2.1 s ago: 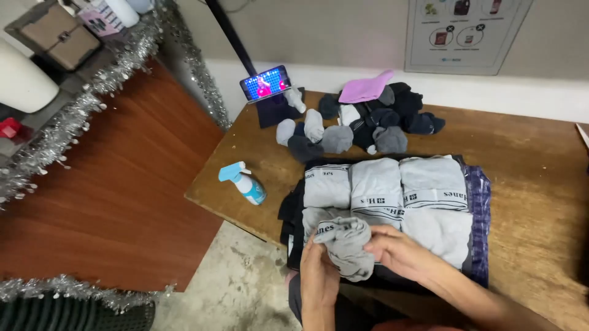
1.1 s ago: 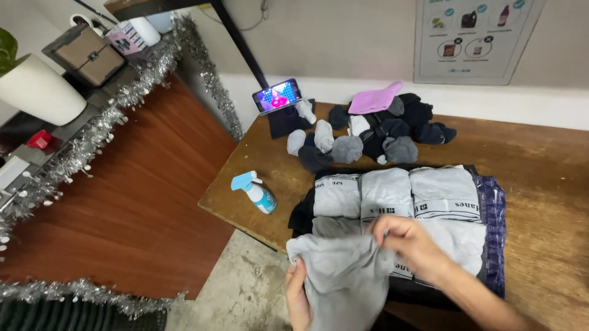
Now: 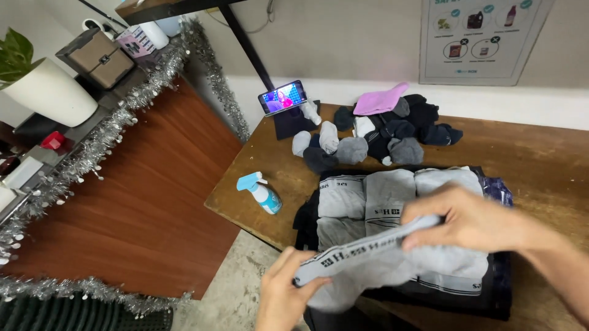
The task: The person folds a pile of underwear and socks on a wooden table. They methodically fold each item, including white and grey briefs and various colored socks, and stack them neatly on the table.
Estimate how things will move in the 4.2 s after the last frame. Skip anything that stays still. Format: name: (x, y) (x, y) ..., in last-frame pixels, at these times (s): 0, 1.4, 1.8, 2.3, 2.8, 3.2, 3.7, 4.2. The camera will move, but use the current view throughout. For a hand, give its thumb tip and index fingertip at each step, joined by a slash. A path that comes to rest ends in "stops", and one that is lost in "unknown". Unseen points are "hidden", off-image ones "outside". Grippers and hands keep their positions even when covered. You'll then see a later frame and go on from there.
grey Hanes briefs: (368, 262) (358, 154) (383, 214) (371, 193) (361, 200) (375, 188) (347, 181) (349, 237)
left hand: (332, 277)/(318, 258) (305, 196)/(294, 198) (322, 242)/(321, 244) (321, 190)/(306, 183) (355, 223)/(361, 223) (352, 206)/(366, 213) (320, 162)/(322, 183) (342, 275)/(344, 272)
right hand: (407, 249)/(403, 250) (423, 125)/(426, 127) (453, 198)/(442, 209) (398, 164)/(390, 164) (349, 197)/(352, 185) (366, 170)/(370, 162) (359, 182)/(352, 150) (366, 271)/(368, 260)

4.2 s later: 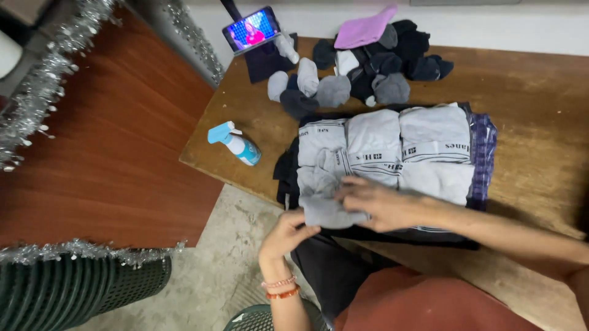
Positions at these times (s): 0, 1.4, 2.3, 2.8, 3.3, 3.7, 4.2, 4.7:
grey Hanes briefs: (328, 191) (318, 180) stops
light grey Hanes briefs: (307, 77) (307, 77) (307, 77) (306, 76) (323, 48) (350, 167) (363, 207) (340, 206)
left hand: (322, 227)/(324, 224) (310, 159)/(293, 147) (344, 145)/(343, 128) (345, 148)/(343, 130) (342, 145)/(336, 127) (347, 181)/(332, 157) (354, 215)/(344, 182) (328, 203)/(319, 212)
right hand: (346, 224)/(347, 212) (330, 182)/(331, 171) (353, 150)/(353, 130) (312, 78)/(304, 71) (333, 51)/(319, 33) (361, 158)/(349, 143) (368, 212)/(347, 183) (363, 214)/(346, 201)

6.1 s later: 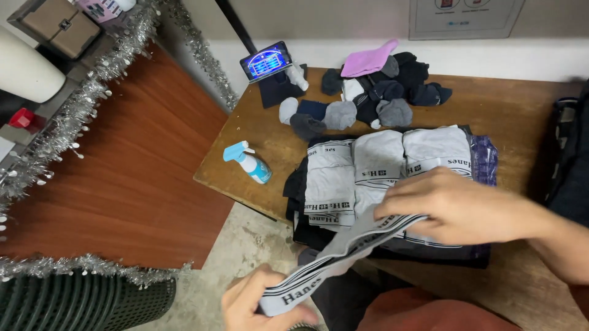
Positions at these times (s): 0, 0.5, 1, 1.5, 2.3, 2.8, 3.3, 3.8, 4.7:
light grey Hanes briefs: (345, 250) (343, 173) (360, 190) (361, 166) (362, 174) (378, 197) (387, 196) (368, 221) (358, 193)
left hand: (326, 304)/(296, 298) (262, 189)/(263, 187) (314, 244)/(319, 240) (234, 213)/(237, 207) (303, 210)/(303, 214) (335, 235)/(336, 226) (388, 192)/(372, 182) (346, 176)/(344, 155) (343, 240)/(343, 238)
right hand: (405, 221)/(371, 218) (395, 109)/(379, 102) (439, 192)/(413, 191) (446, 115)/(422, 117) (420, 137)/(409, 140) (458, 188)/(427, 190) (413, 198)/(403, 201) (409, 202)/(391, 185) (392, 226)/(381, 200)

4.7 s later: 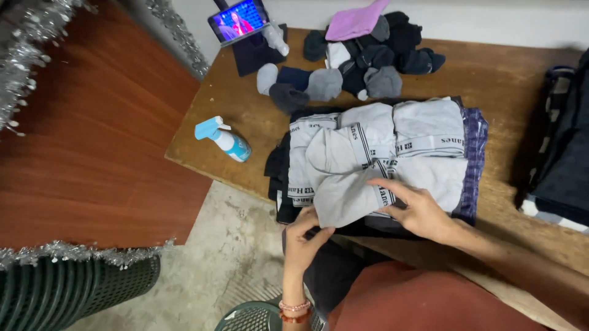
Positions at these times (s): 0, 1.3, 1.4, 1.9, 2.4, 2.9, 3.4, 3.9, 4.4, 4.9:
light grey Hanes briefs: (348, 177) (336, 156) (337, 161) (368, 189) (317, 127) (316, 133) (318, 138) stops
left hand: (332, 227)/(331, 225) (334, 193)/(344, 191) (331, 194)/(339, 187) (365, 204)/(357, 181) (313, 143)/(293, 128) (310, 147)/(287, 130) (343, 139)/(330, 116) (347, 142)/(334, 116) (376, 168)/(370, 132) (363, 164)/(353, 120)
right hand: (383, 210)/(371, 184) (350, 143)/(361, 139) (350, 156)/(360, 150) (390, 179)/(384, 158) (324, 133)/(323, 114) (325, 134)/(328, 127) (354, 131)/(351, 115) (358, 127)/(355, 111) (279, 77)/(284, 66) (268, 81)/(264, 76)

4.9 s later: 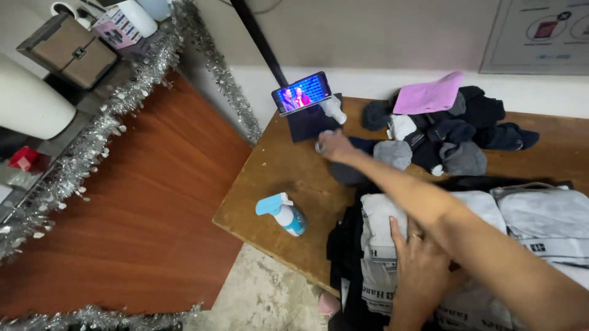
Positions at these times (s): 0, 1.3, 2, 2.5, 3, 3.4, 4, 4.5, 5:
light grey Hanes briefs: (323, 144) outside outside outside (482, 241) (470, 299) (432, 235) (433, 245) (496, 281)
left hand: (472, 269)/(454, 215) outside/(446, 315) outside outside (347, 300)/(357, 291) outside (379, 237)/(363, 221) (460, 294)/(453, 280) (498, 292)/(479, 275)
right hand: (323, 150)/(320, 145) (504, 323)/(490, 306) outside outside unknown

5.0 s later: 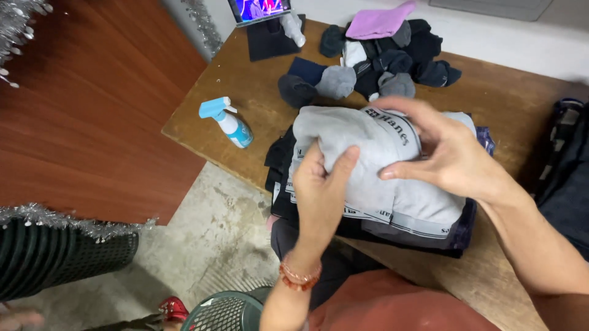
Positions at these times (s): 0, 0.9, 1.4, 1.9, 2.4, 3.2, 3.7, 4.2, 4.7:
light grey Hanes briefs: (359, 147) (328, 174) (336, 201) (424, 191) (430, 186) stops
white garment: (354, 53) (354, 53) (354, 53) (354, 53) (354, 53) (354, 53) (347, 42) (344, 97) (375, 188)
left hand: (353, 148)/(347, 141) (300, 179)/(294, 172) (345, 199)/(328, 188) (415, 207)/(408, 199) (455, 202)/(429, 165) (374, 128)/(367, 106) (371, 122)/(363, 104) (346, 118)/(332, 98) (364, 196)/(362, 167)
right hand: (383, 174)/(378, 101) (333, 170)/(340, 149) (351, 196)/(356, 184) (428, 174)/(436, 168) (414, 119)/(418, 105) (362, 63)/(362, 56) (342, 55)/(348, 56) (365, 114)/(363, 98) (389, 180)/(383, 177)

